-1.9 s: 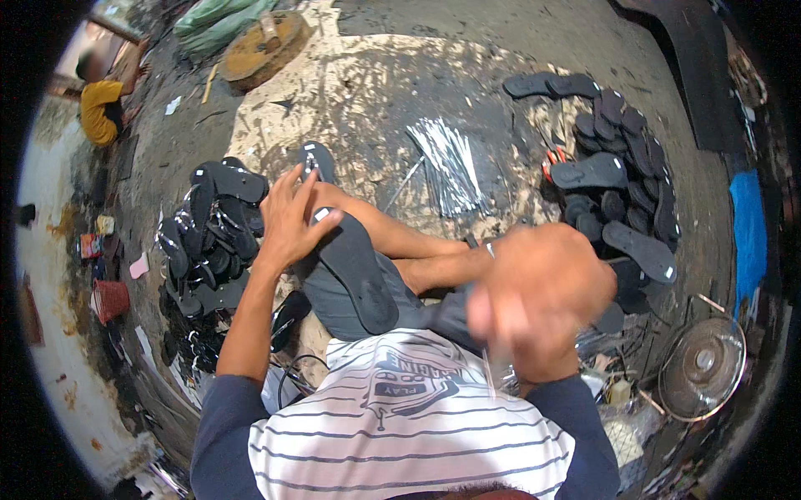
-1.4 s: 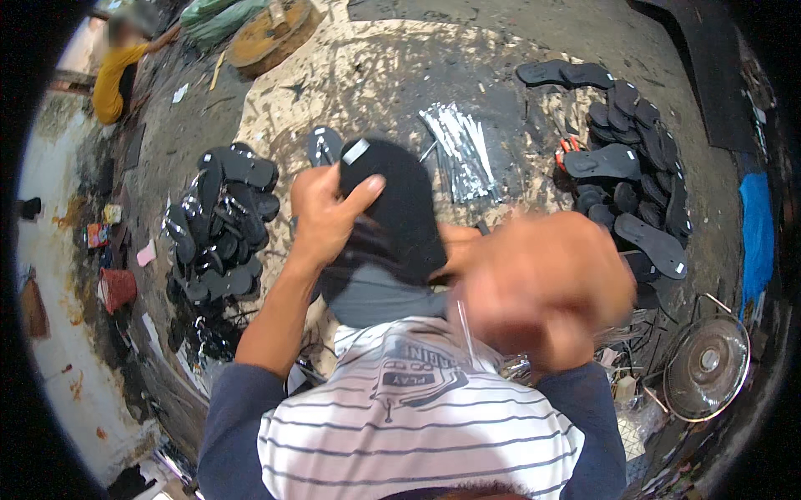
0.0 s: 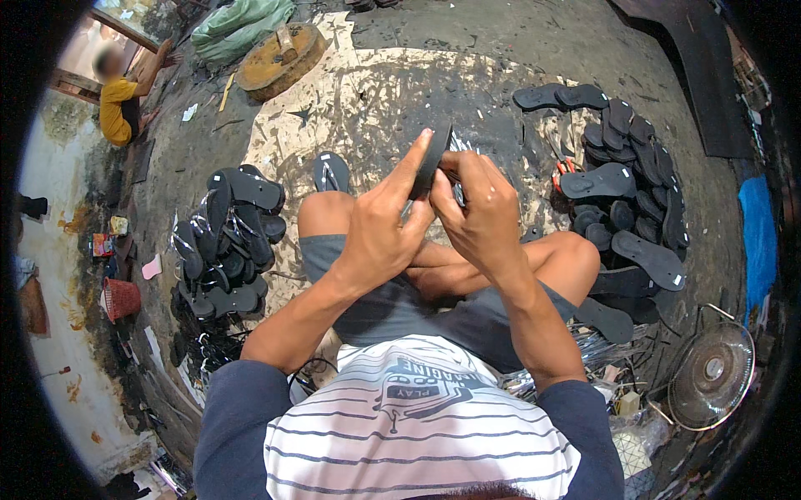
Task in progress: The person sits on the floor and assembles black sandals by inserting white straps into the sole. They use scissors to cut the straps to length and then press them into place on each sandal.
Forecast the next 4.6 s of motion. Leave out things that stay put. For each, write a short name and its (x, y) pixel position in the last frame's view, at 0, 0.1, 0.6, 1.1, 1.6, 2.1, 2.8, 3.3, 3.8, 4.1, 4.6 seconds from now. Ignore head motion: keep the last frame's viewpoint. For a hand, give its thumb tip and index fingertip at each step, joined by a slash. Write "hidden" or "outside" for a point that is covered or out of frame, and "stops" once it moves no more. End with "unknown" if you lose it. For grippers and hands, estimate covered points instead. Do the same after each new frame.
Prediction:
black sandal sole: (429, 165) (425, 166) (429, 157) (428, 146) (434, 156) (461, 155) (432, 208) (403, 174) (411, 154) (403, 149) (422, 158)
shiny silver-white strap: (456, 190) (453, 186) (454, 170) (444, 162) (445, 160) (503, 121) (447, 286) (438, 238) (435, 207) (423, 196) (433, 209)
left hand: (424, 191)/(426, 129) (420, 191)/(425, 127) (422, 179)/(422, 125) (418, 174)/(419, 123) (419, 163)/(417, 124) (400, 160)/(401, 140) (434, 159)/(446, 140) (414, 160)/(413, 143) (424, 175)/(413, 152) (417, 171)/(404, 143) (430, 169)/(424, 152)
right hand: (437, 176)/(445, 164) (435, 172)/(445, 161) (437, 162)/(446, 155) (435, 160)/(443, 154) (439, 157)/(447, 151) (495, 155)/(463, 154) (448, 195)/(444, 197) (472, 141)/(476, 137) (435, 155)/(447, 154) (432, 158)/(439, 150) (442, 162)/(449, 155)

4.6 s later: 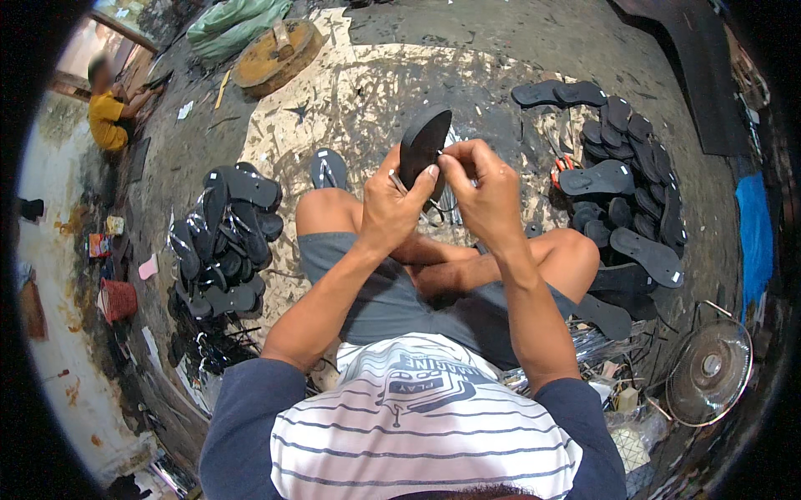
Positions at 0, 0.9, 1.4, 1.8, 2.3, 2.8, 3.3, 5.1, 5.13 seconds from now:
black sandal sole: (424, 155) (432, 163) (430, 158) (438, 159) (420, 165) (420, 190) (426, 181) (247, 213) (247, 213)
shiny silver-white strap: (434, 206) (436, 170) (446, 175) (449, 189) (440, 162) (457, 182) (451, 172) (247, 207) (247, 207)
left hand: (432, 166)/(426, 148) (425, 182)/(421, 153) (423, 180)/(415, 136) (423, 184)/(411, 146) (385, 180)/(390, 167) (377, 197)/(379, 177) (350, 155)/(359, 144) (418, 154)/(420, 133) (418, 162)/(421, 138)
right hand: (444, 159)/(451, 152) (435, 177)/(447, 176) (434, 171)/(441, 166) (435, 175)/(441, 170) (468, 179)/(471, 171) (481, 182)/(484, 179) (485, 160)/(482, 152) (433, 187)/(428, 174) (435, 186)/(431, 172)

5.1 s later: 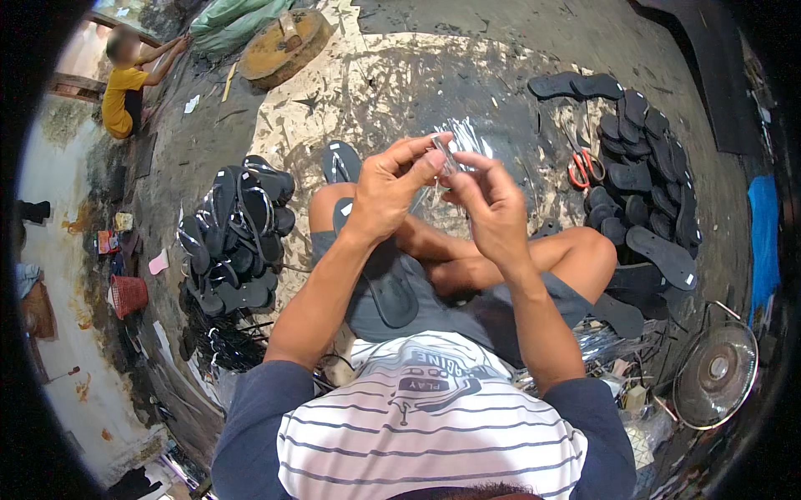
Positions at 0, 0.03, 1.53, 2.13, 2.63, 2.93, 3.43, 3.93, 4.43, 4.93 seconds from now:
black sandal sole: (380, 269) (380, 269) (397, 272) (440, 196) (438, 182) (444, 175) (454, 164) (428, 164) (489, 167) (440, 183)
shiny silver-white strap: (446, 157) (446, 158) (531, 298) (452, 195) (466, 216) (474, 201) (475, 183) (453, 128) (467, 111) (472, 252)
left hand: (438, 152)/(440, 128) (439, 160)/(442, 134) (377, 250)/(377, 226) (422, 191)/(421, 167) (428, 197)/(429, 159) (436, 193)/(439, 142) (436, 187)/(443, 132) (409, 140)/(413, 126) (442, 165)/(438, 146) (427, 142)/(442, 134)
right hand: (453, 186)/(448, 171) (456, 184)/(452, 170) (541, 479)/(548, 469) (458, 209)/(462, 194) (449, 203)/(460, 197) (452, 186)/(462, 177) (458, 173)/(469, 167) (468, 194)/(460, 188) (483, 166)/(460, 180) (480, 196)/(478, 193)

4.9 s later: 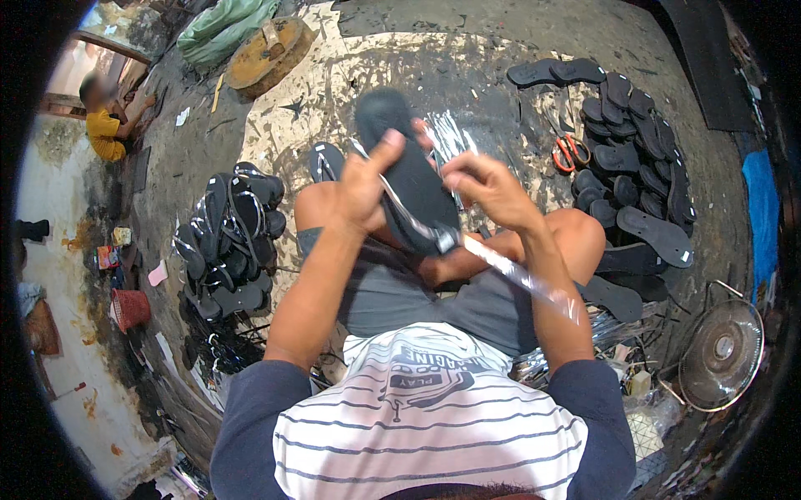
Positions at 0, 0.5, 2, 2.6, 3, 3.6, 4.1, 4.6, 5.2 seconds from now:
black sandal sole: (408, 172) (390, 175) (409, 165) (410, 158) (407, 147) (400, 156) (406, 178) (340, 148) (209, 214)
shiny silver-white strap: (451, 240) (428, 231) (423, 171) (426, 172) (428, 165) (421, 146) (443, 166) (348, 127) (208, 208)
black sandal sole: (655, 236) (655, 236) (655, 236) (655, 236) (655, 236) (655, 236) (655, 236) (655, 236) (450, 143)
left hand: (395, 135)/(412, 127) (405, 167)/(404, 154) (418, 175)/(422, 145) (410, 176)/(409, 143) (409, 167)/(396, 123) (371, 157)/(372, 136) (365, 205)/(368, 185) (282, 163)/(289, 155) (349, 138)/(352, 136)
right hand: (455, 184)/(454, 182) (436, 151)/(436, 145) (424, 171)/(434, 165) (415, 171)/(422, 162) (418, 159)/(423, 151) (453, 166)/(454, 151) (470, 157)/(478, 160) (520, 153)/(531, 134) (480, 193)/(467, 181)

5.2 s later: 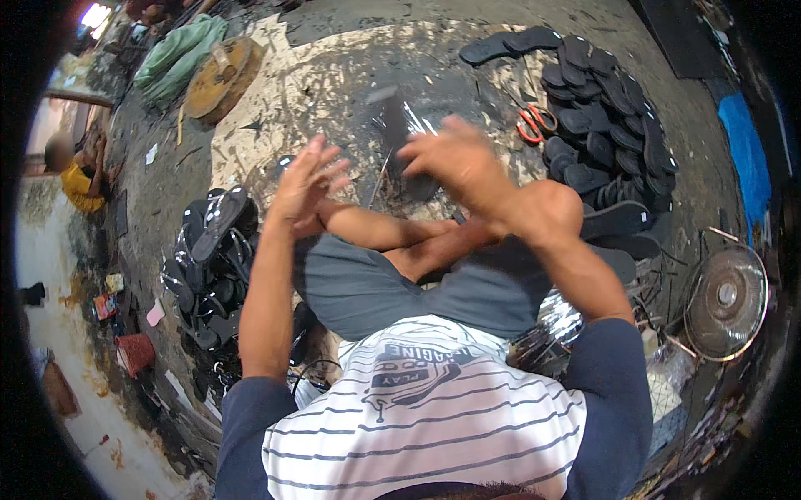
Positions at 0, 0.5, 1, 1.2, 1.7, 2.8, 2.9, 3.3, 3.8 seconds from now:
black sandal sole: (400, 137) (328, 272) (326, 278) (326, 278) (326, 278) (332, 286) (334, 287) (327, 257) (316, 169)
shiny silver-white strap: hidden (425, 137) (414, 133) (410, 133) (377, 146) (412, 246) (403, 239) (400, 245) (355, 146)
left hand: (309, 148)/(314, 145) (295, 258)/(285, 236) (381, 133)/(383, 118) (388, 118)/(394, 111) (364, 148)/(367, 130) (322, 243)/(306, 206) (332, 258)/(315, 217) (313, 229)/(311, 209) (336, 155)/(332, 130)
right hand: (446, 181)/(430, 172) (430, 147)/(434, 144) (425, 149)/(420, 149) (442, 144)/(434, 140) (404, 147)/(398, 139) (457, 414)/(449, 389) (456, 478)/(458, 461) outside/(457, 498) (364, 157)/(370, 144)

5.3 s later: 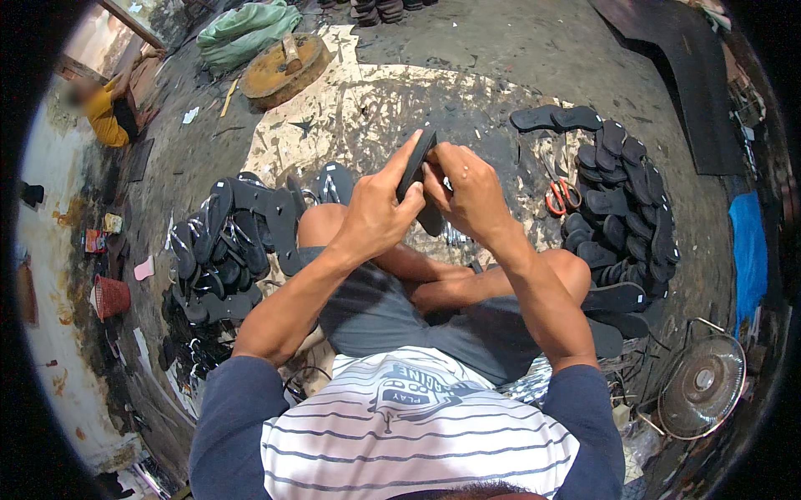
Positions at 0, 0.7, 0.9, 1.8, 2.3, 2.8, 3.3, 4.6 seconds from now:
black sandal sole: (421, 175) (424, 178) (423, 175) (424, 181) (449, 184) (449, 180) (391, 188) (411, 197)
shiny silver-white strap: (446, 182) (446, 181) (442, 183) (437, 172) (505, 191) (462, 271) (411, 221) (425, 240)
left hand: (414, 184)/(413, 135) (416, 181)/(417, 132) (417, 181)/(419, 133) (412, 181)/(414, 153) (405, 214)/(402, 190) (436, 236)/(440, 217) (364, 141)/(387, 138) (421, 196)/(415, 178)
right hand: (425, 172)/(437, 167) (428, 170)/(441, 164) (422, 179)/(435, 169) (437, 180)/(441, 171) (466, 193)/(448, 194) (462, 193)/(445, 191) (446, 197)/(444, 188) (437, 181)/(445, 173)

